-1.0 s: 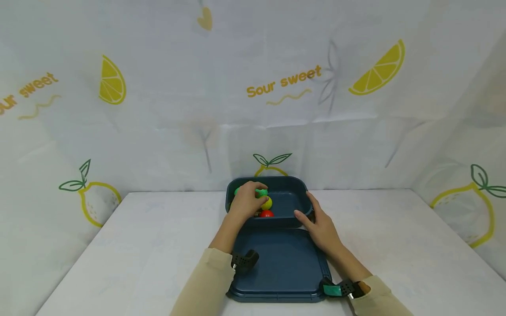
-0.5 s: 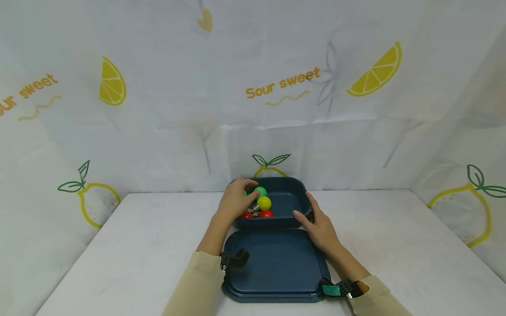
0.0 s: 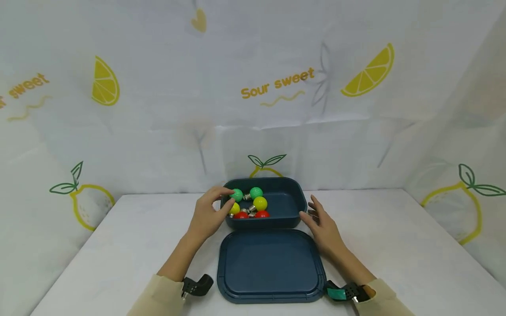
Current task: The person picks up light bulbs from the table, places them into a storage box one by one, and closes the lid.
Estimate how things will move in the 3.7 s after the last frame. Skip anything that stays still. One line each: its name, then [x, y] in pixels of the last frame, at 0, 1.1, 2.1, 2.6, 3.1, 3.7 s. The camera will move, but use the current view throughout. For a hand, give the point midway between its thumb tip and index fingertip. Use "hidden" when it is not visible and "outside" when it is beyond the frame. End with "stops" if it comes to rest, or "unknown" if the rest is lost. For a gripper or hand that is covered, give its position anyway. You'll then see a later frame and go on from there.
dark blue box lid: [271, 265] [271, 265] [271, 242] [276, 227] [279, 178] [277, 165]
left hand: [239, 198] [233, 264] [224, 233] [220, 217] [212, 171] [211, 159]
right hand: [313, 205] [321, 266] [327, 234] [335, 217] [340, 171] [335, 156]

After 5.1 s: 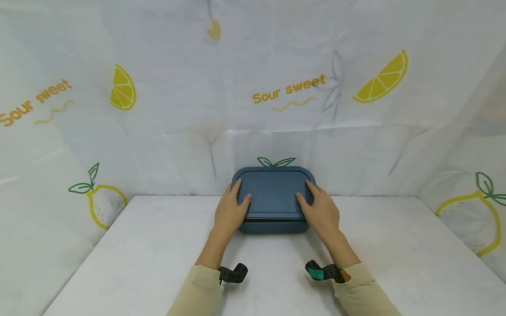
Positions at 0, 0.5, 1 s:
right hand: [310, 188] [306, 195] [305, 197]

